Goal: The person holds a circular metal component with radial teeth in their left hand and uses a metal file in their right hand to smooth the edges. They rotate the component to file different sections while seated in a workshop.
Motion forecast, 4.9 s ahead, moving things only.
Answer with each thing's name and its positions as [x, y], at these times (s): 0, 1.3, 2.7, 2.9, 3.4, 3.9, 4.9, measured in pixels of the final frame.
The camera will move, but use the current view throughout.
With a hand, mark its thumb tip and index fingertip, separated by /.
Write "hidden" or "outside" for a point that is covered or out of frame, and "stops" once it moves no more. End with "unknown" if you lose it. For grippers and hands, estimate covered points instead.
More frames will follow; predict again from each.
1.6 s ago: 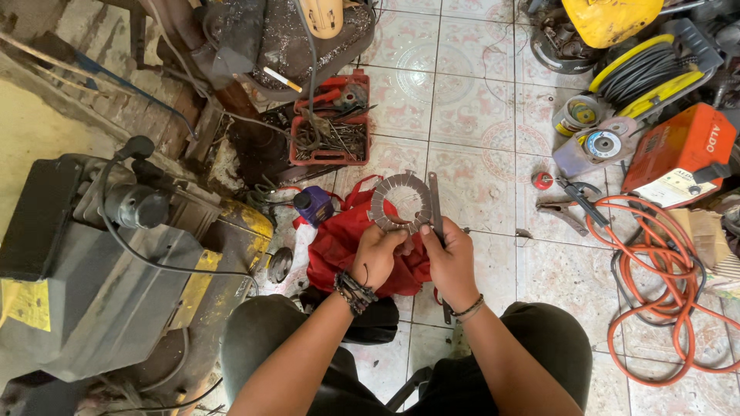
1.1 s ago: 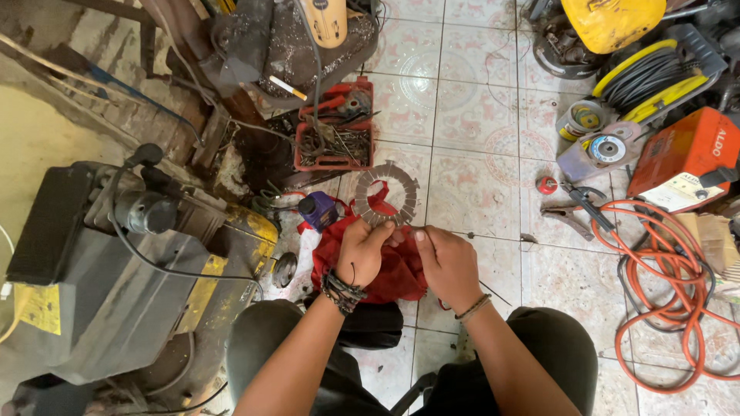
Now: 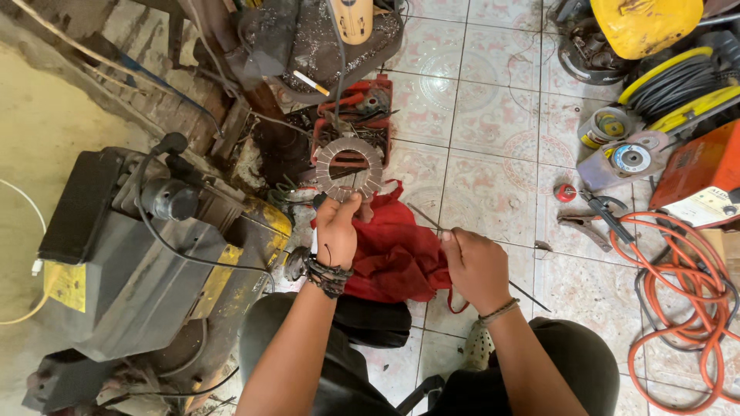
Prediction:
toothed metal clutch ring: [348, 169] [397, 195] [361, 177] [377, 184] [379, 185] [403, 201] [382, 188]
thin flat metal file blade: [476, 257] [463, 261] [457, 253] [461, 255] [464, 257] [459, 256] [441, 251]
left hand: [357, 196]/[369, 203] [399, 220]/[404, 241] [371, 204]/[381, 219] [383, 208]/[389, 228] [384, 212]/[391, 230] [404, 225]/[405, 248] [402, 215]/[397, 249]
right hand: [445, 236]/[454, 253] [430, 236]/[437, 255] [435, 238]/[438, 256] [436, 237]/[438, 255] [429, 239]/[438, 254] [426, 238]/[435, 256] [434, 234]/[425, 241]

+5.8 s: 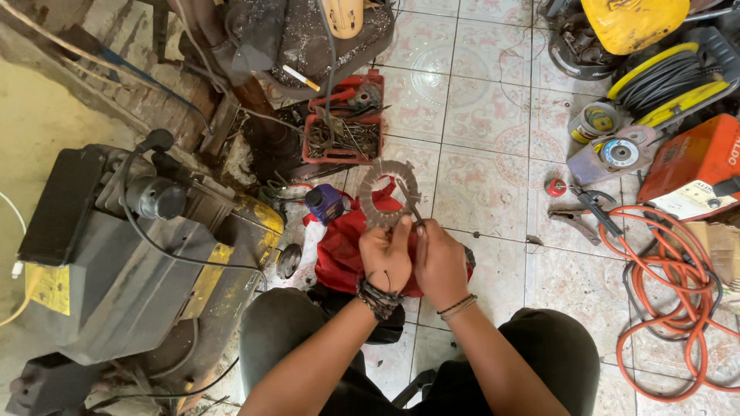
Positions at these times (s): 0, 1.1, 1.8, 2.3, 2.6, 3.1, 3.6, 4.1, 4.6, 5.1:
toothed metal clutch ring: [388, 193] [371, 180] [336, 166] [367, 176] [366, 176] [370, 178] [386, 192] [349, 166] [417, 203] [407, 208]
thin flat metal file blade: [431, 242] [450, 254] [462, 258] [457, 255] [459, 256] [458, 257] [453, 257] [449, 241] [459, 239] [457, 243]
left hand: [406, 217]/[409, 250] [370, 212]/[375, 219] [338, 199]/[344, 206] [368, 211]/[373, 210] [367, 211]/[371, 203] [369, 212]/[374, 208] [389, 220]/[395, 227] [364, 196]/[367, 215] [420, 236]/[424, 237] [405, 229]/[413, 234]
right hand: [423, 230]/[419, 238] [419, 238]/[419, 241] [433, 240]/[435, 251] [430, 237]/[428, 245] [429, 236]/[428, 242] [428, 237]/[429, 244] [421, 238]/[424, 246] [438, 227]/[427, 231] [446, 220]/[437, 226] [447, 220]/[436, 216]

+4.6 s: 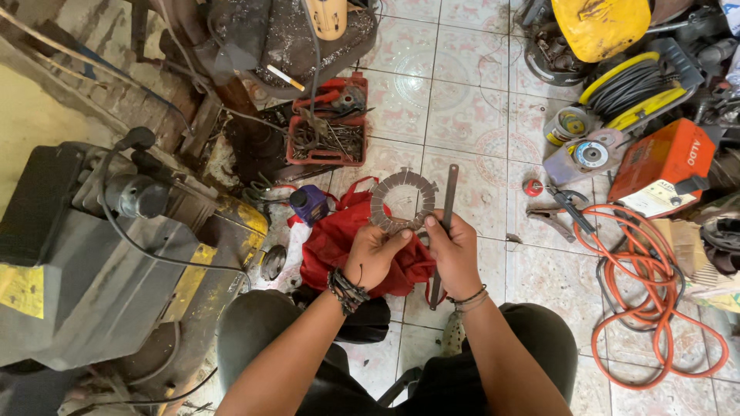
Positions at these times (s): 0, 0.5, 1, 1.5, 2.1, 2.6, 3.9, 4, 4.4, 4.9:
toothed metal clutch ring: [402, 202] [392, 208] [369, 194] [363, 194] [365, 193] [366, 194] [373, 195] [373, 195] [381, 199] [347, 183]
thin flat metal file blade: [443, 237] [441, 241] [439, 238] [431, 241] [431, 239] [436, 240] [463, 244] [463, 243] [459, 243] [478, 241]
left hand: [405, 235]/[409, 236] [391, 229]/[398, 233] [381, 211]/[387, 221] [377, 209]/[378, 230] [377, 209]/[385, 210] [376, 213]/[381, 212] [388, 220]/[375, 233] [388, 222]/[382, 233] [396, 222]/[383, 240] [363, 206]/[357, 216]
right hand: [430, 218]/[422, 225] [432, 218]/[421, 215] [429, 229]/[419, 218] [427, 242]/[418, 211] [427, 241]/[418, 213] [430, 240]/[424, 216] [442, 241]/[415, 223] [440, 241]/[414, 223] [431, 239]/[407, 222] [457, 239]/[429, 222]

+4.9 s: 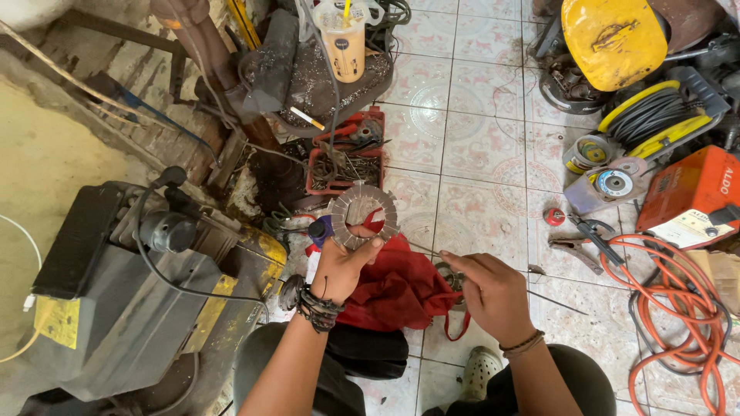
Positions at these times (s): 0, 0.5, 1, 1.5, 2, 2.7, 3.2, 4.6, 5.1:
toothed metal clutch ring: [363, 217] [421, 245] [408, 225] [392, 217] [406, 227] [391, 222] [352, 199] [393, 221] [396, 224]
thin flat metal file blade: [495, 276] [461, 265] [477, 275] [472, 285] [464, 284] stops
left hand: [378, 240]/[373, 249] [432, 271]/[431, 273] [414, 253]/[426, 268] [395, 247]/[404, 269] [407, 256]/[405, 284] [394, 250]/[396, 278] [367, 225]/[375, 252] [400, 249]/[402, 277] [401, 252]/[400, 282]
right hand: [473, 273]/[444, 256] [456, 259]/[467, 232] [467, 262]/[463, 236] [451, 273]/[424, 251] [442, 270]/[418, 249] [445, 275]/[419, 254] [456, 271]/[432, 250] [444, 270]/[419, 251] [439, 270]/[414, 249]

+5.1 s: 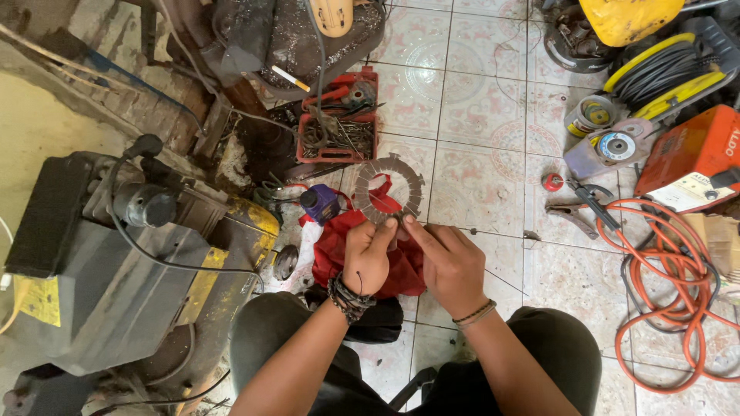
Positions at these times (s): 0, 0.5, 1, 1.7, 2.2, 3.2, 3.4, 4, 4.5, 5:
toothed metal clutch ring: [387, 191] [351, 171] [357, 175] [384, 189] [396, 193] [360, 178] [347, 169] [364, 174] [373, 181] [357, 178]
thin flat metal file blade: [458, 248] [452, 242] [464, 251] [462, 252] [463, 256] [465, 247] [472, 247] [462, 244] [458, 248] [450, 224]
left hand: [392, 220]/[392, 250] [365, 202]/[379, 224] [366, 204]/[379, 230] [390, 217]/[396, 245] [399, 221]/[402, 249] [369, 202]/[376, 230] [358, 196]/[375, 218] [365, 210]/[375, 231] [377, 215]/[385, 235] [376, 209]/[390, 228]
right hand: [432, 238]/[406, 217] [446, 236]/[427, 210] [444, 241]/[418, 222] [438, 238]/[409, 219] [440, 241]/[412, 222] [449, 241]/[422, 222] [459, 239]/[430, 218] [446, 238]/[420, 222] [434, 237]/[405, 219] [443, 226]/[451, 192]

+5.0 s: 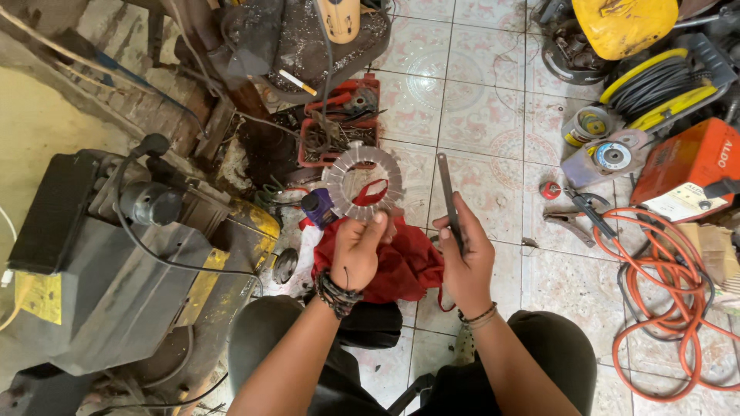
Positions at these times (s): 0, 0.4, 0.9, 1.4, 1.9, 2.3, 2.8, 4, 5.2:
toothed metal clutch ring: [364, 183] [424, 214] [402, 217] [382, 207] [382, 207] [382, 207] [410, 229] [408, 210] [394, 203]
thin flat metal file blade: [456, 229] [468, 230] [460, 235] [460, 261] [465, 262] [463, 260] [462, 248] [449, 248] [434, 254]
left hand: [382, 213]/[396, 233] [427, 241]/[433, 243] [413, 229]/[416, 221] [395, 211]/[394, 211] [395, 213]/[398, 211] [403, 226]/[401, 217] [428, 255]/[429, 236] [431, 228]/[427, 226] [417, 221]/[412, 223]
right hand: [448, 231]/[457, 197] [466, 230]/[481, 201] [457, 235]/[456, 206] [447, 250]/[428, 222] [449, 249]/[428, 223] [447, 250]/[426, 221] [454, 236]/[445, 246] [449, 232]/[431, 233] [434, 244]/[416, 269]

